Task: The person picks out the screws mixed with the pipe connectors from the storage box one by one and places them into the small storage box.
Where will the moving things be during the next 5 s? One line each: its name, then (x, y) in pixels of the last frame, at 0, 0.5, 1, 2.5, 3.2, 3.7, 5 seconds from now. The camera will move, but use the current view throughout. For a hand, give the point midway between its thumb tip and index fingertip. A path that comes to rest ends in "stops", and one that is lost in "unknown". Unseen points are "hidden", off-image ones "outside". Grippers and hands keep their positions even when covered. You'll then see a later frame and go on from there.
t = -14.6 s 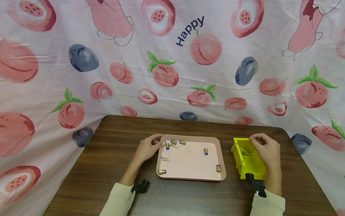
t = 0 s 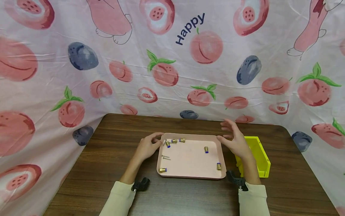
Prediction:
right hand: (214, 128) (201, 130) (188, 134) (165, 145) (162, 154) stops

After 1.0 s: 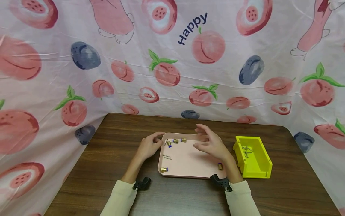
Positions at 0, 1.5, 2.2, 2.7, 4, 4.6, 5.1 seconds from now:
right hand: (189, 134) (166, 145) (163, 153) (162, 155) (164, 155) stops

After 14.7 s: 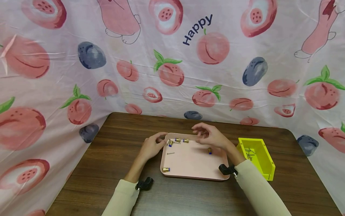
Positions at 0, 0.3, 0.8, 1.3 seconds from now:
right hand: (188, 135) (183, 136) (176, 138) (170, 141)

